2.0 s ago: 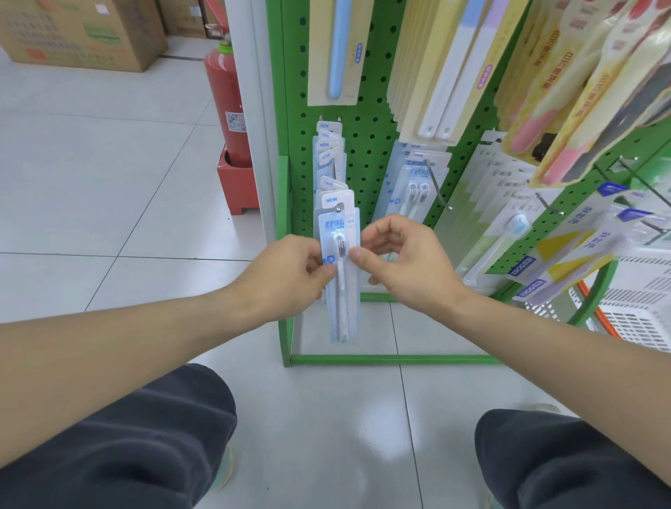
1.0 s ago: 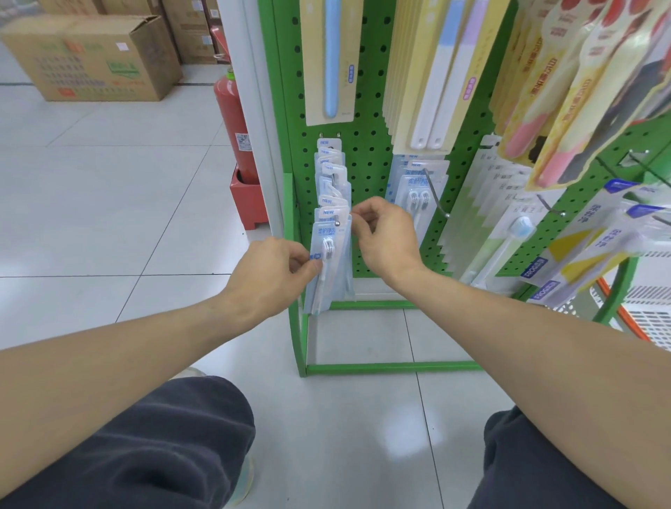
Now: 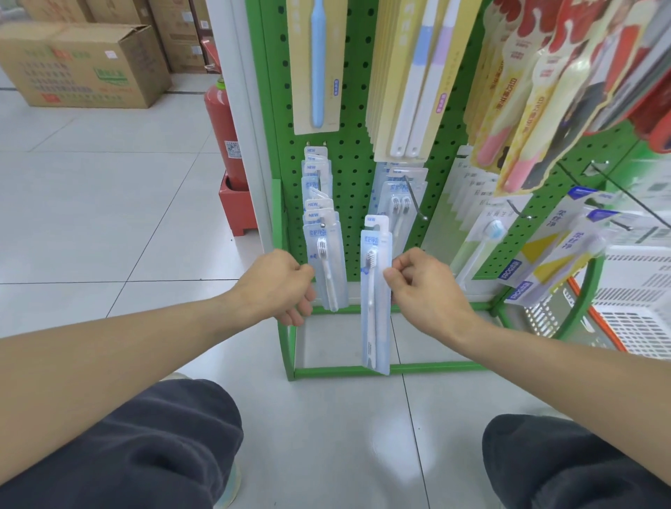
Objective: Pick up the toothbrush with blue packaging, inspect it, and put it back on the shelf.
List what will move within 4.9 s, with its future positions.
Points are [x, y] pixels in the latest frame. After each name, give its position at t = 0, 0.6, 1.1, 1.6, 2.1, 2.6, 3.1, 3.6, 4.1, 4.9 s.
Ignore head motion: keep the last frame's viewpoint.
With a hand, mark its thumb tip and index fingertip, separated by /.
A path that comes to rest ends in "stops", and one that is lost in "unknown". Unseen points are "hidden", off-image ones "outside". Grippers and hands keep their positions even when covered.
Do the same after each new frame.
toothbrush in light blue blister pack: [375, 297] [385, 357] [395, 390] [380, 374] [381, 364] [380, 346] [382, 306] [384, 319] [401, 311] [408, 293]
left hand: [304, 271]/[309, 300] [361, 283]/[354, 305] [384, 306]/[374, 327] [367, 278]/[369, 303] [378, 266]/[377, 291] [388, 277]/[398, 286] [393, 313]/[397, 304] [388, 305]/[404, 314] [396, 309]/[399, 342] [394, 378]/[406, 347]
right hand: [389, 266]/[394, 276] [387, 309]/[393, 315] [380, 272]/[390, 294] [387, 296]/[381, 256] [379, 294]/[395, 280] [407, 272]/[401, 265] [425, 242]/[426, 245] [406, 262]/[448, 270] [411, 274]/[412, 270] [399, 276]/[395, 279]

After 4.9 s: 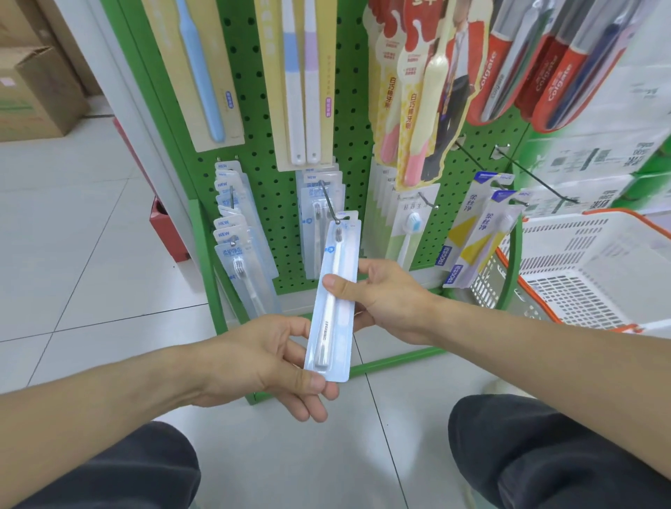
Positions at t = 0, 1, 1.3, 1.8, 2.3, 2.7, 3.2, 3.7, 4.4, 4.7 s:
toothbrush in light blue blister pack: [334, 298] [316, 313] [314, 319] [312, 350] [309, 357] [311, 350] [316, 339] [291, 391] [279, 350] [257, 323]
left hand: [324, 389]/[338, 353] [307, 362]/[322, 339] [318, 369]/[329, 325] [325, 351]/[328, 349] [322, 352]/[325, 349] [320, 361]/[329, 342] [312, 416]/[320, 362] [330, 340]/[297, 363] [288, 355]/[309, 343] [258, 316]/[264, 316]
right hand: [324, 282]/[324, 285] [326, 308]/[351, 291] [328, 314]/[340, 271] [336, 289]/[345, 265] [323, 307]/[344, 271] [329, 297]/[341, 263] [347, 259]/[355, 255] [319, 300]/[326, 298] [277, 313]/[297, 277] [236, 297]/[266, 255]

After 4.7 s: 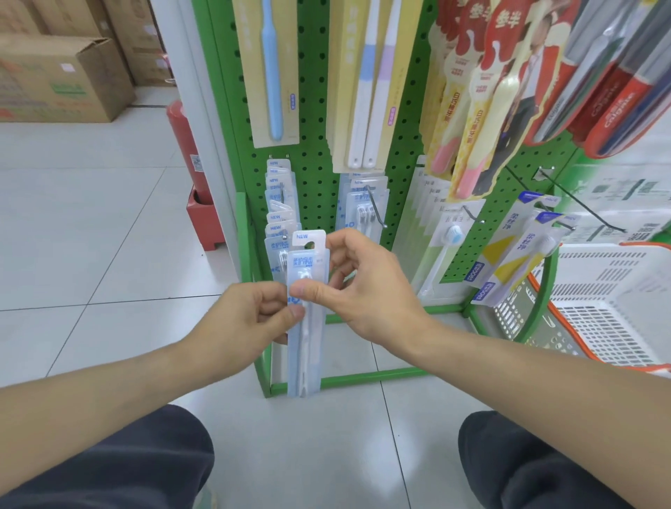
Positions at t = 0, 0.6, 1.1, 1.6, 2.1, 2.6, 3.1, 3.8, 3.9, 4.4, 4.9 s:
toothbrush in light blue blister pack: [306, 315] [266, 300] [261, 288] [260, 274] [270, 272] [276, 270] [275, 270] [297, 262] stops
green-tipped toothbrush in blue pack: hidden hidden hidden hidden hidden [309, 242] [347, 309] [373, 402] [386, 404] [366, 405] [365, 395]
left hand: [298, 309]/[302, 311] [276, 280]/[280, 290] [262, 275]/[266, 281] [256, 268]/[264, 271] [259, 267]/[268, 272] [266, 266]/[270, 274] [267, 256]/[271, 266] [338, 298]/[339, 307] [348, 302]/[344, 312] [348, 292]/[347, 302] [347, 300]/[345, 289]
right hand: [287, 288]/[315, 251] [261, 277]/[290, 243] [319, 231]/[312, 220] [290, 221]/[293, 194] [293, 221]/[293, 217] [311, 221]/[311, 216] [339, 267]/[336, 257] [351, 325]/[346, 327] [349, 315]/[361, 333] [359, 320]/[357, 320] [363, 327]/[356, 304]

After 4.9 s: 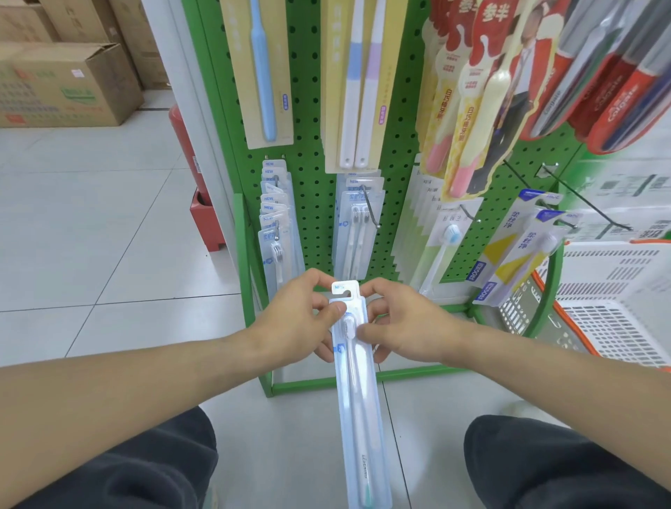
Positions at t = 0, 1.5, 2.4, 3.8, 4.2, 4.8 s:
green-tipped toothbrush in blue pack: [359, 397] [350, 359] [348, 334] [341, 338] [341, 332] [342, 358]
left hand: [341, 300]/[339, 290] [340, 355]/[342, 342] [336, 385]/[351, 358] [375, 340]/[366, 293] [338, 323]/[356, 307] [355, 318]/[358, 300]
right hand: [357, 328]/[350, 305] [354, 325]/[355, 313] [347, 325]/[343, 314] [351, 294]/[346, 299] [363, 289]/[390, 275] [353, 262]/[380, 281]

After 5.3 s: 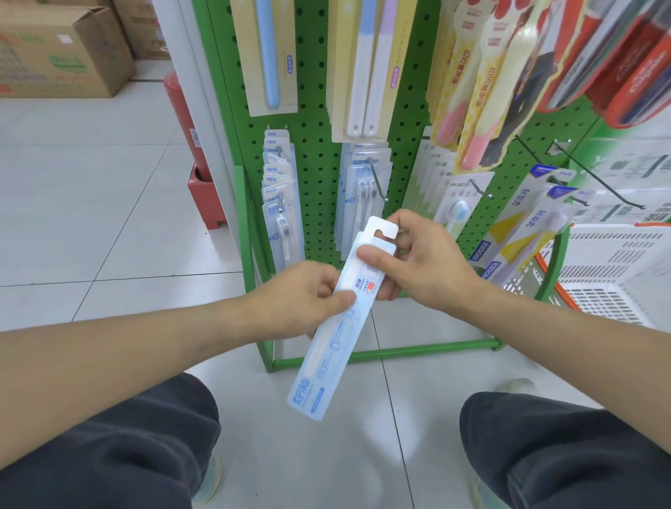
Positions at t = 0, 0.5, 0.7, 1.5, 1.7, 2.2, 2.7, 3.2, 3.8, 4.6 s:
green-tipped toothbrush in blue pack: [343, 319] [367, 321] [363, 315] [351, 340] [323, 356] [329, 307] [310, 275] [283, 273] [265, 254] [267, 254]
left hand: [354, 293]/[354, 297] [347, 382]/[381, 309] [354, 368]/[374, 303] [376, 322]/[358, 332] [364, 297]/[340, 304] [350, 289]/[353, 261] [298, 259]/[319, 239] [274, 234]/[282, 242] [266, 219]/[271, 226] [266, 221]/[271, 229]
right hand: [362, 250]/[382, 248] [388, 225]/[397, 239] [363, 278]/[384, 254] [369, 278]/[370, 268] [354, 280]/[352, 297] [355, 288]/[345, 269] [298, 252]/[315, 236] [278, 245]/[298, 234] [306, 203]/[298, 183] [302, 202]/[295, 202]

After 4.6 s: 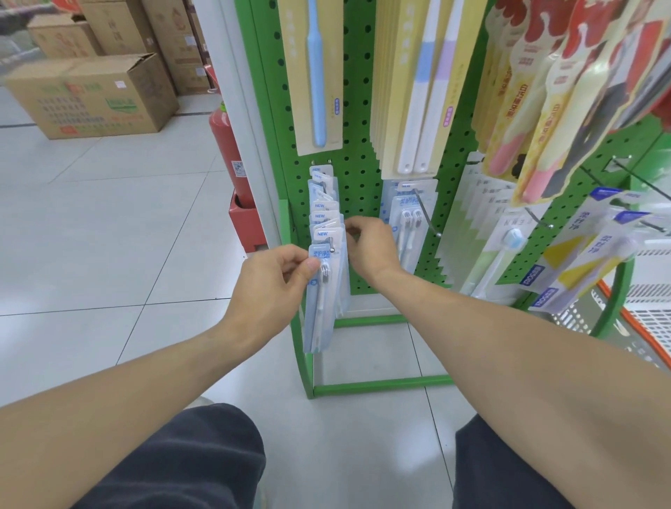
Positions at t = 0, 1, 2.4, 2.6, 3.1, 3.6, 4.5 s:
green-tipped toothbrush in blue pack: [320, 294] [323, 294] [346, 289] stops
blue-tipped toothbrush in blue pack: hidden [363, 259] [417, 405] [416, 406] [409, 402] [417, 400] [418, 403]
left hand: [315, 257]/[321, 266] [315, 250]/[320, 264] [416, 362]/[419, 362] [416, 364]/[417, 365] [413, 367]/[417, 366] [412, 351]/[418, 343] [401, 347]/[412, 346]
right hand: [344, 233]/[337, 232] [375, 251]/[375, 265] [411, 308]/[421, 321] [421, 290]/[432, 324] [418, 302]/[425, 322] [419, 313]/[417, 293] [415, 348]/[409, 296]

